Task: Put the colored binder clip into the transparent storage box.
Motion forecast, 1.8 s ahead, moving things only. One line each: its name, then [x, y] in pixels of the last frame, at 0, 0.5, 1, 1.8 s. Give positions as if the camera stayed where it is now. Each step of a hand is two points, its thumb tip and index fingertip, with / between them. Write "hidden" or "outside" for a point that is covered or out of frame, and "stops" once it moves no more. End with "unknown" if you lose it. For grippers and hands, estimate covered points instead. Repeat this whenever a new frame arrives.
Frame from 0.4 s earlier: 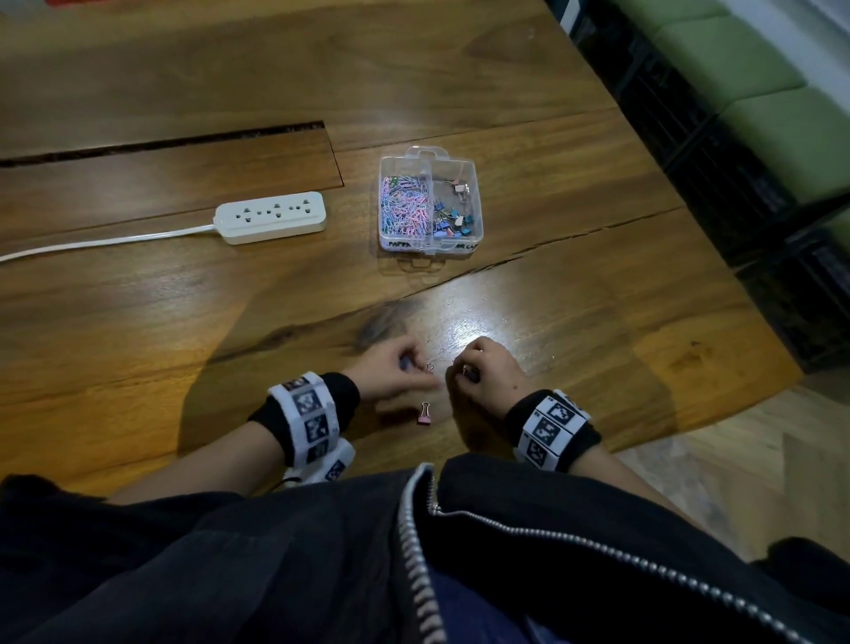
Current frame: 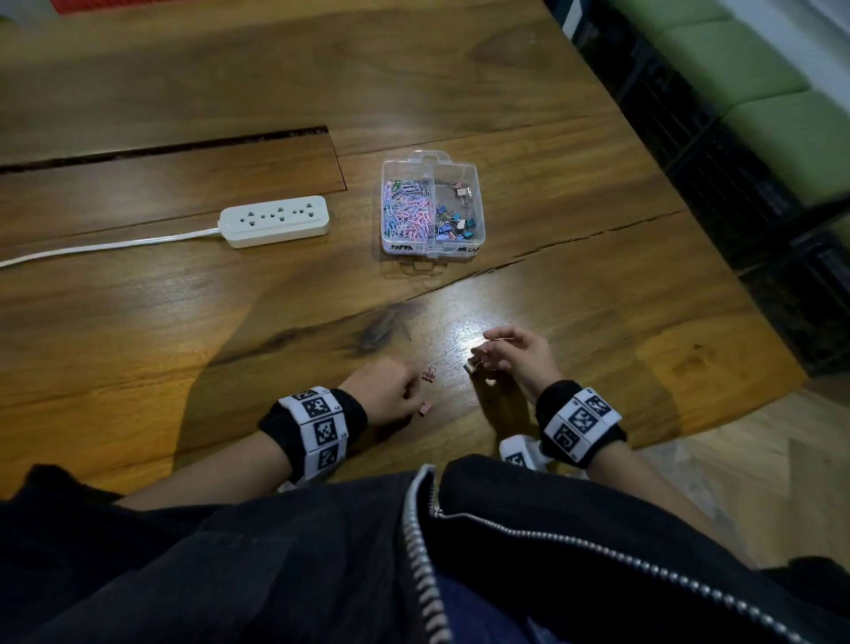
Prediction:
purple-blue binder clip: [407, 361] [406, 357] [406, 354] [449, 212]
left hand: [425, 392]/[410, 397] [428, 385]/[417, 379] [428, 323]/[427, 347] [446, 177]/[463, 193]
right hand: [487, 346]/[485, 338] [462, 378]/[465, 363] [475, 349]/[473, 361] [479, 186]/[473, 187]

